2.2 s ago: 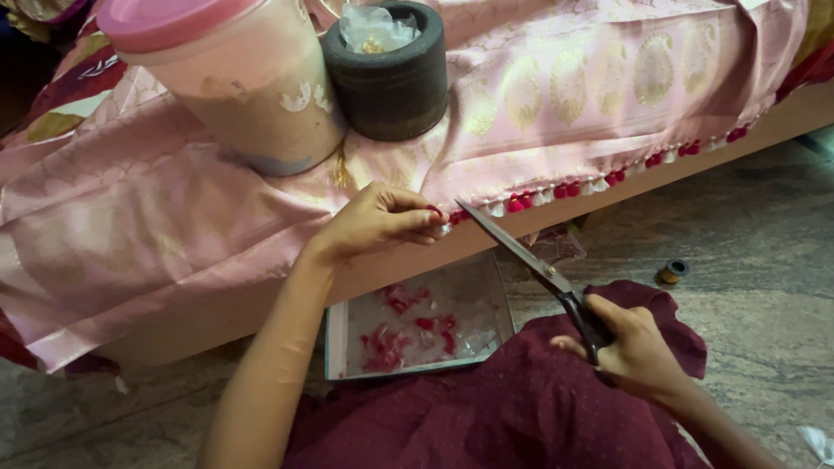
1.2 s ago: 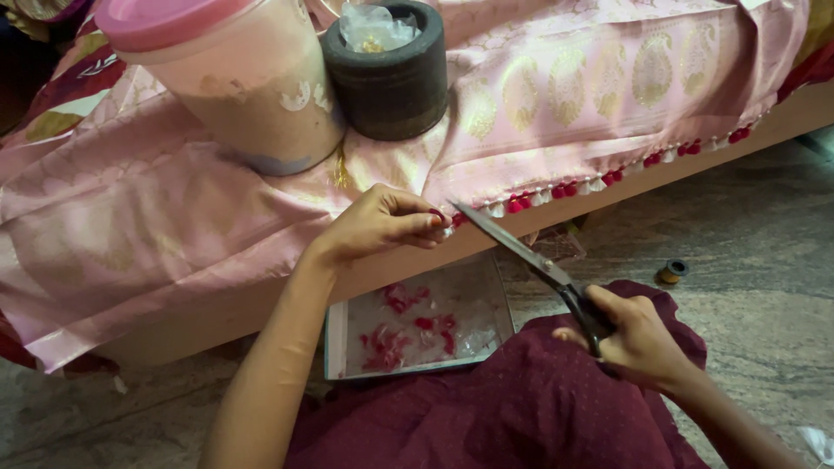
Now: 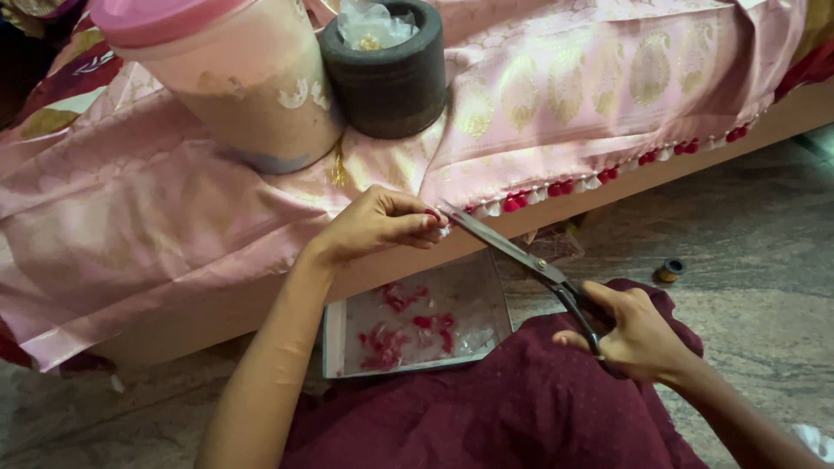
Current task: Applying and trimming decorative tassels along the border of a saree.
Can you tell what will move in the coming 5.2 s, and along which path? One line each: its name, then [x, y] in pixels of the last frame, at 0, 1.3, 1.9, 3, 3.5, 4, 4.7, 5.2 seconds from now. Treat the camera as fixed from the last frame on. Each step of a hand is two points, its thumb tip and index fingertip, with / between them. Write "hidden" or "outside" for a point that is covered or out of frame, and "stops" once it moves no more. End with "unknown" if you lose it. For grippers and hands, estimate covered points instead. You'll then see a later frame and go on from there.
black-handled scissors: [550, 274] [536, 278] [534, 277] [533, 273] [543, 280] [531, 279] [531, 282] [547, 284]
left hand: [428, 219]/[441, 221] [429, 210]/[442, 211] [429, 210]/[442, 211] [430, 214]/[442, 215] [429, 208]/[440, 213] [431, 210]/[442, 212] [432, 214]/[443, 216] [440, 256]/[449, 250]
right hand: [559, 341]/[587, 328] [540, 344]/[569, 330] [542, 335]/[571, 331] [540, 337]/[575, 333] [545, 350]/[580, 334] [532, 347]/[571, 336] [538, 341]/[573, 337] [549, 343]/[572, 341]

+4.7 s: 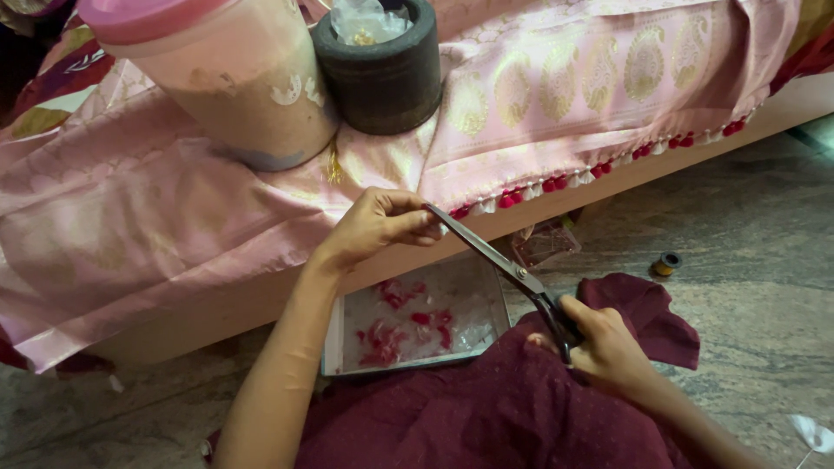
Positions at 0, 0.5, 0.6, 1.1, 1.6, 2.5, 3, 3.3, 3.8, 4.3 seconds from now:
black-handled scissors: [528, 281] [543, 282] [550, 285] [573, 291] [582, 251] [567, 229] [561, 226] [571, 236] [563, 226] [571, 233]
left hand: [428, 214]/[439, 216] [437, 257]/[446, 250] [439, 303]/[444, 283] [426, 228]/[422, 220] [428, 235]/[425, 227] [423, 243]/[430, 243] stops
right hand: [535, 340]/[569, 335] [546, 341]/[569, 339] [554, 344]/[572, 336] [608, 337]/[615, 321] [619, 288]/[625, 273] [618, 252]/[587, 226] [601, 254]/[580, 232] [608, 270]/[598, 249] [600, 255]/[579, 231] [605, 266]/[590, 242]

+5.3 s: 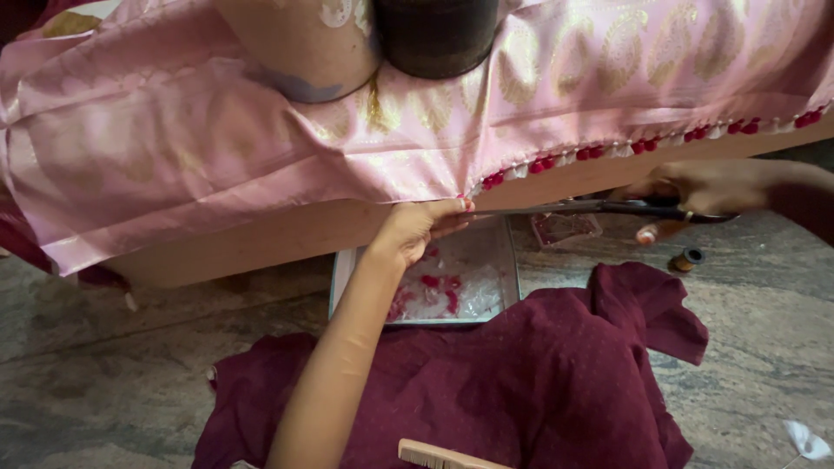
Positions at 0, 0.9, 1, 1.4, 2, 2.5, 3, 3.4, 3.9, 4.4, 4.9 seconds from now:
black-handled scissors: [603, 207] [608, 212] [611, 213] [605, 210] [628, 238] [582, 416] [570, 424] [563, 428] stops
pink saree with tassels: [452, 117] [451, 116] [450, 116] [450, 117] [451, 119] [451, 121] [446, 126] [429, 129] [430, 135] [448, 136] [444, 136]
left hand: [463, 202]/[466, 203] [460, 202]/[464, 203] [461, 202]/[465, 204] [462, 202]/[467, 203] [459, 220]/[459, 206] [462, 214]/[468, 207] [452, 210]/[456, 205] [445, 211]/[448, 210] [421, 209]/[428, 207] [426, 204]/[444, 199] [457, 211]/[460, 209]
right hand: [642, 238]/[620, 200] [641, 250]/[633, 231] [645, 253]/[643, 232] [644, 250]/[627, 215] [642, 270]/[647, 263] [613, 451]/[605, 424] [616, 431]/[616, 424] [580, 182]/[568, 177] [662, 150]/[657, 155] [688, 158]/[667, 172] [491, 204]/[477, 205]

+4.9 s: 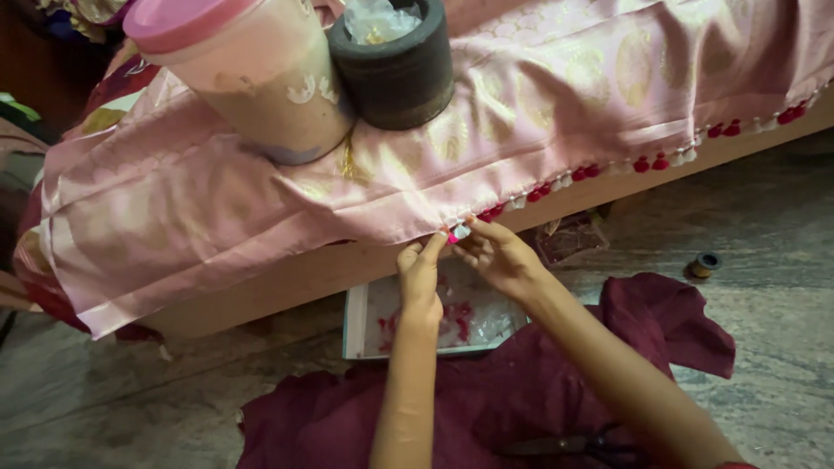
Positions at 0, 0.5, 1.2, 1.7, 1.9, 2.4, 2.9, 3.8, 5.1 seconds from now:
black-handled scissors: [581, 444] [581, 444] [617, 440] [610, 256] [596, 228] [597, 228] [584, 222] [590, 224] [592, 223]
left hand: [441, 232]/[446, 229] [428, 232]/[432, 223] [437, 217]/[427, 204] [444, 229]/[444, 222] [443, 232]/[443, 225] [449, 246]/[455, 245] [450, 244]/[456, 245] [451, 241]/[457, 243] [452, 236]/[459, 236]
right hand: [474, 222]/[463, 223] [475, 257]/[485, 238] [671, 460]/[650, 436] [656, 283]/[653, 268] [687, 247]/[671, 235] [720, 211]/[684, 198] [627, 241]/[608, 214] [633, 239]/[610, 201] [632, 256]/[601, 224]

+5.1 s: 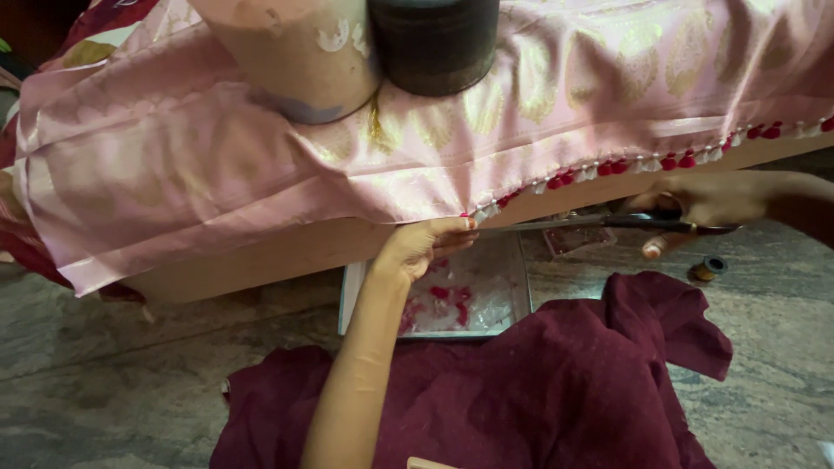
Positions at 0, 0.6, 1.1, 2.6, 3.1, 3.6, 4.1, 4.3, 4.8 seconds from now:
right hand: [648, 256]/[615, 222] [644, 258]/[625, 233] [660, 261]/[630, 232] [650, 248]/[621, 218] [657, 267]/[656, 251] [646, 254]/[629, 214] [641, 253]/[612, 221] [653, 255]/[636, 227] [644, 253]/[623, 211]

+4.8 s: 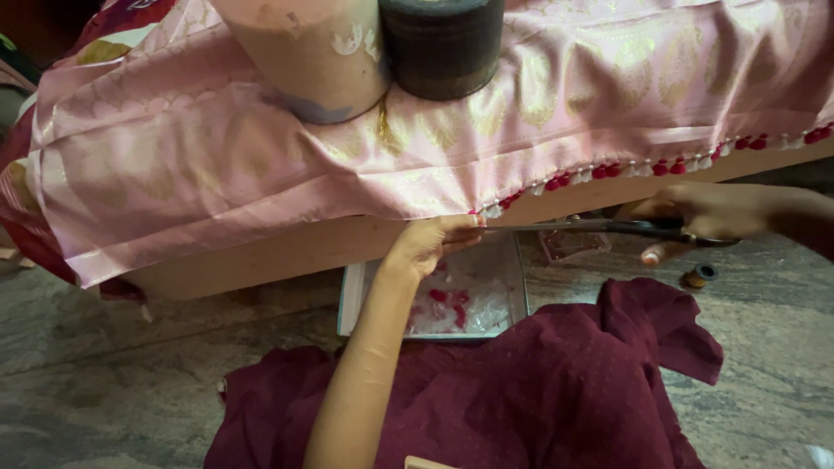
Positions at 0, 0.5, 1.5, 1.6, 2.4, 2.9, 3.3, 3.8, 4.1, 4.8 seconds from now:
black-handled scissors: [609, 225] [614, 230] [610, 226] [615, 229] [610, 225] [623, 231] [619, 229] [610, 227] [635, 252] [589, 435]
right hand: [644, 262]/[623, 221] [651, 262]/[652, 250] [643, 266]/[637, 249] [647, 268]/[646, 251] [644, 262]/[627, 230] [653, 273]/[655, 256] [649, 270]/[636, 248] [640, 266]/[636, 247] [654, 292]/[655, 275] outside/[625, 446]

